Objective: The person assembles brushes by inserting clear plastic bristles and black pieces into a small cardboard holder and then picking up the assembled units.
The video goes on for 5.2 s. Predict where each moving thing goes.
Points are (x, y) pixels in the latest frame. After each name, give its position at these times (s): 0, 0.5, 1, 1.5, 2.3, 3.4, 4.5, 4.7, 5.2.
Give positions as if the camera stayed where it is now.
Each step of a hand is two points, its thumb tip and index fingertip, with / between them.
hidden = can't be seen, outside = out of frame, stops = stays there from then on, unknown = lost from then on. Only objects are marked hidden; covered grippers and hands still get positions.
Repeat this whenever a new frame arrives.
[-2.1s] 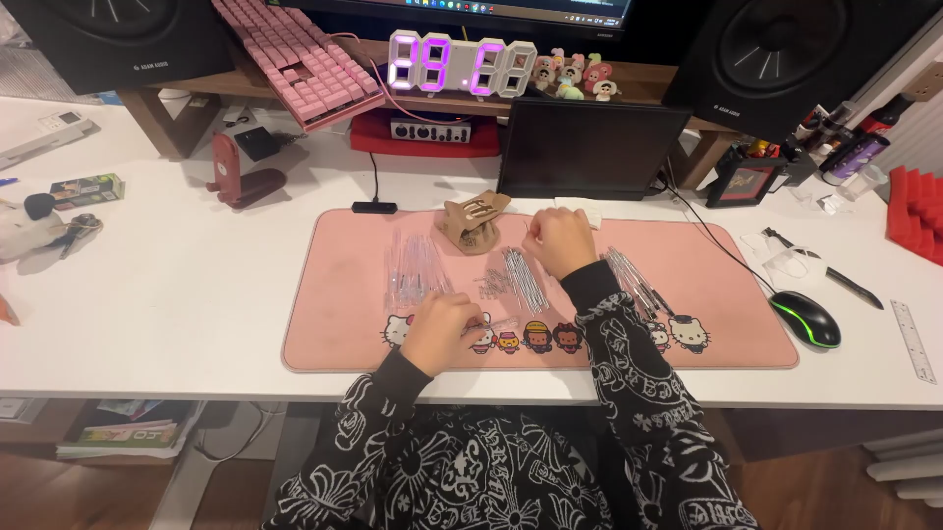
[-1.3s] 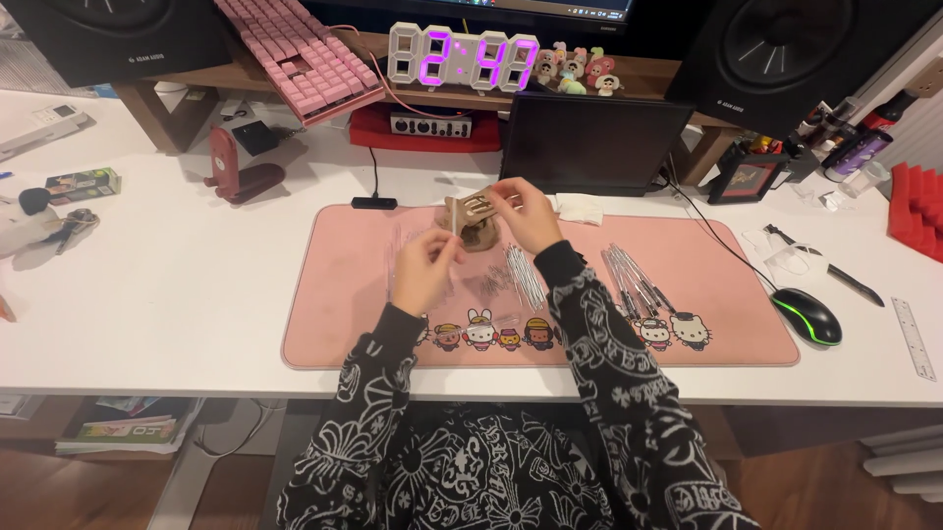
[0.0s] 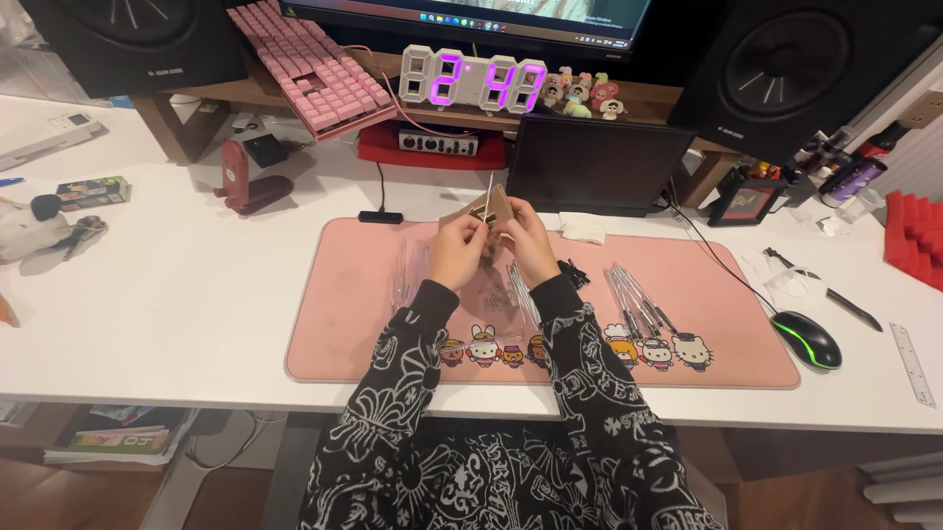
brown cardboard-colored holder: (483, 218) (493, 222) (493, 229) (492, 230) (492, 230) (496, 229) stops
thin white rod: (488, 199) (507, 198) (508, 206) (508, 209) (507, 207) (502, 216) (490, 228) stops
right hand: (496, 226)/(496, 200) (499, 218)/(495, 206) (500, 217)/(492, 225) (493, 220)/(490, 222) (490, 222)/(486, 221) (503, 212)/(497, 213) (499, 215)/(494, 215) (504, 211)/(499, 209) (508, 210)/(502, 210)

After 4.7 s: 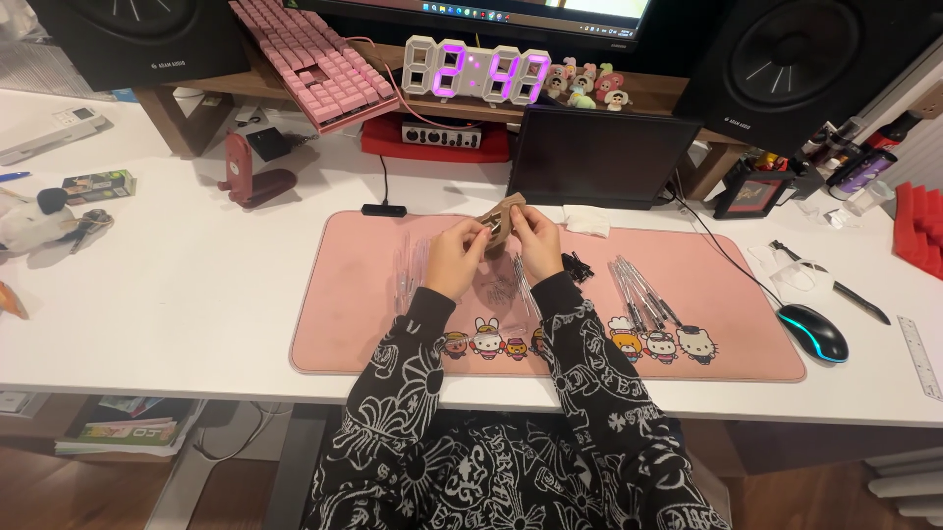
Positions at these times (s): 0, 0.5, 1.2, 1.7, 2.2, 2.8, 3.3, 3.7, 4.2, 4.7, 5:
thin white rod: (492, 225) (494, 226) (494, 227) (467, 224) (455, 211) (463, 217) (479, 225) (492, 231) stops
left hand: (488, 232)/(491, 239) (488, 234)/(492, 240) (488, 235)/(490, 244) (473, 222)/(474, 217) (480, 215)/(480, 211) (480, 226)/(483, 226) (487, 237)/(491, 232) (495, 243)/(499, 242) (497, 241)/(499, 241) (492, 238)/(493, 237) (499, 242)/(501, 243)
right hand: (507, 205)/(501, 203) (511, 203)/(504, 204) (512, 203)/(507, 205) (504, 208)/(501, 210) (494, 216)/(493, 216) (497, 212)/(493, 211) (492, 217)/(489, 218) (511, 208)/(505, 208) (507, 211)/(504, 210) (498, 216)/(496, 215) (514, 208)/(510, 207)

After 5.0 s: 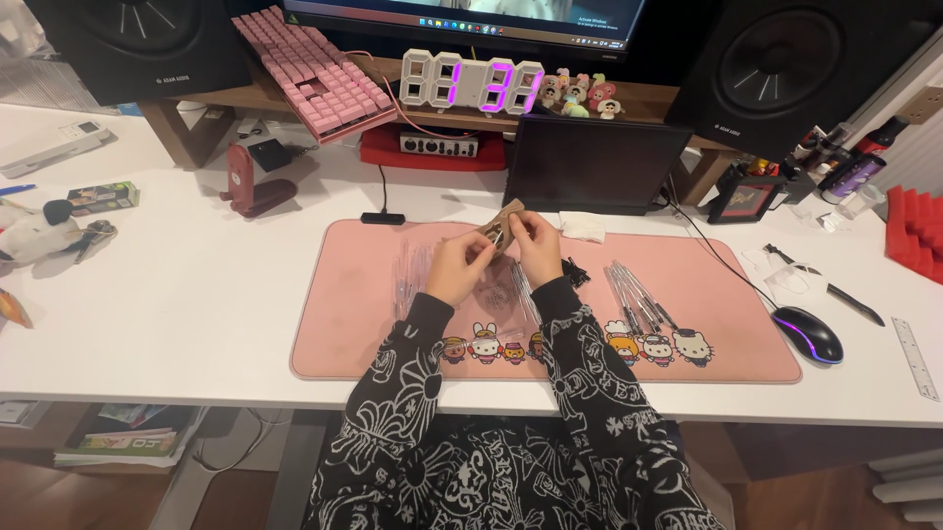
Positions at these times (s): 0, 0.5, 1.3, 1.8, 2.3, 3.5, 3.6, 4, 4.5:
thin white rod: (492, 237) (482, 226) (466, 208) (467, 207) (466, 206) (533, 229) (536, 229) (542, 226) (550, 218)
left hand: (495, 248)/(497, 249) (489, 245)/(489, 243) (461, 228)/(460, 225) (463, 229)/(463, 228) (463, 230)/(464, 228) (521, 312)/(511, 306) (520, 331)/(511, 319) (515, 344)/(507, 331) (516, 286)/(514, 281)
right hand: (510, 215)/(506, 214) (500, 220)/(497, 219) (520, 213)/(514, 211) (517, 208)/(517, 194) (507, 216)/(511, 210) (540, 213)/(540, 201) (544, 212)/(548, 195) (553, 211)/(561, 190) (564, 204)/(573, 187)

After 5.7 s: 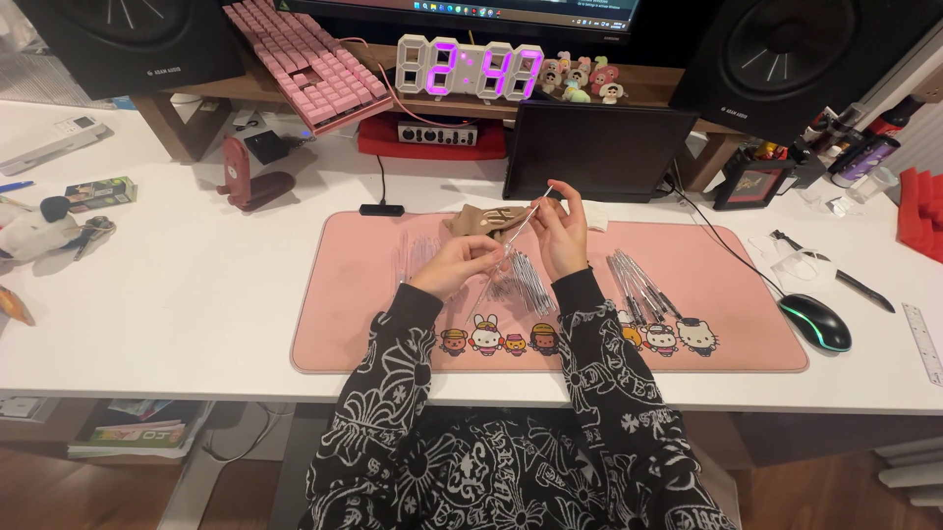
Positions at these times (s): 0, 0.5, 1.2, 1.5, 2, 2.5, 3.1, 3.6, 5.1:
thin white rod: (528, 218) (509, 231) (488, 262) (487, 261) (486, 263) (484, 263) hidden hidden (491, 342)
clear plastic tube: (488, 284) (485, 280) (484, 274) (484, 271) (484, 271) (483, 272) (488, 291) hidden (487, 343)
small black piece: hidden hidden hidden hidden hidden hidden hidden (576, 273) (440, 195)
left hand: (503, 255)/(510, 253) (499, 249)/(505, 244) (497, 240)/(502, 235) (494, 238)/(499, 235) (495, 235)/(499, 232) (496, 235)/(500, 231) (501, 270)/(500, 257) (520, 335)/(512, 327) (445, 205)/(453, 202)
right hand: (544, 200)/(553, 181) (521, 210)/(522, 196) (501, 224)/(498, 217) (499, 225)/(493, 219) (494, 227)/(489, 218) (495, 227)/(488, 217) (560, 224)/(555, 213) (575, 283)/(581, 279) (499, 210)/(501, 191)

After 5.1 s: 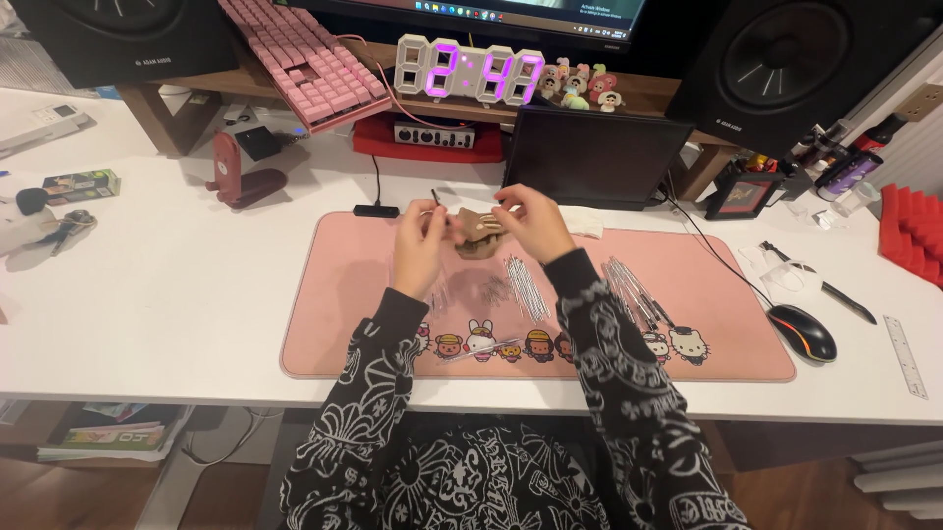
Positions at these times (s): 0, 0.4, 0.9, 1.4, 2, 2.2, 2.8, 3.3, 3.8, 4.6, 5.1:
small black piece: (436, 199) (434, 203) (455, 202) (479, 206) (473, 206) (478, 207) hidden hidden hidden (478, 226) (470, 222)
left hand: (441, 209)/(448, 207) (434, 216)/(436, 214) (451, 216)/(453, 210) (476, 216)/(477, 215) (470, 217)/(470, 217) (475, 218)/(476, 217) (484, 233)/(483, 224) (477, 230)/(476, 222) (479, 236)/(479, 226) (476, 232)/(479, 222) (470, 224)/(473, 215)
right hand: (495, 215)/(497, 197) (499, 213)/(516, 206) (520, 209)/(526, 190) (492, 214)/(514, 187) (491, 220)/(502, 209) (481, 216)/(485, 207) (482, 214)/(479, 218) (478, 219)/(476, 213) (483, 214)/(478, 218) (491, 209)/(488, 208) (480, 219)/(482, 221)

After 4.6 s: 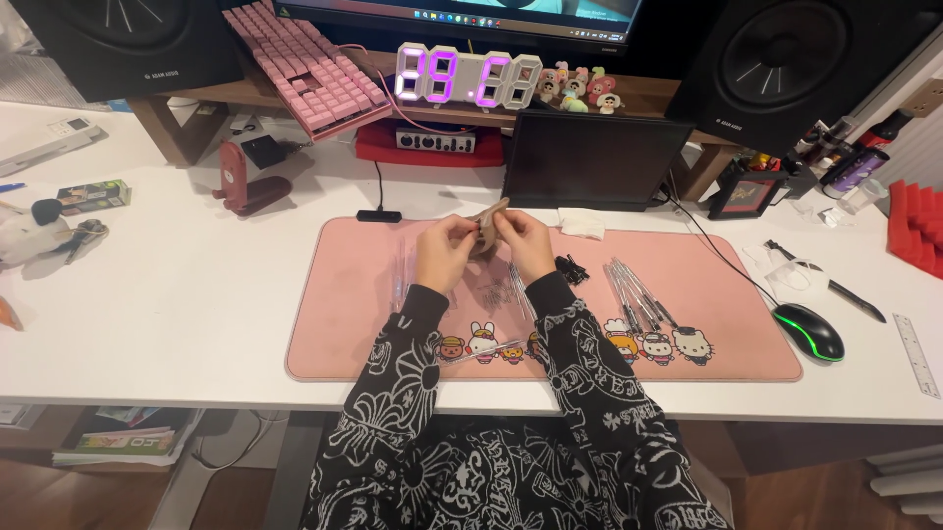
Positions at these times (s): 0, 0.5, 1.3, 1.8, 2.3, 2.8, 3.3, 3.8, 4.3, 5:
small black piece: (479, 230) (471, 226) (467, 220) (467, 221) (458, 212) hidden hidden hidden hidden hidden
left hand: (477, 236)/(480, 225) (471, 228)/(473, 219) (467, 221)/(465, 216) (476, 228)/(475, 223) (458, 211)/(459, 207) (482, 234)/(479, 228) (474, 226)/(480, 240) (474, 228)/(476, 235) (478, 229)/(475, 227) (470, 224)/(475, 235)

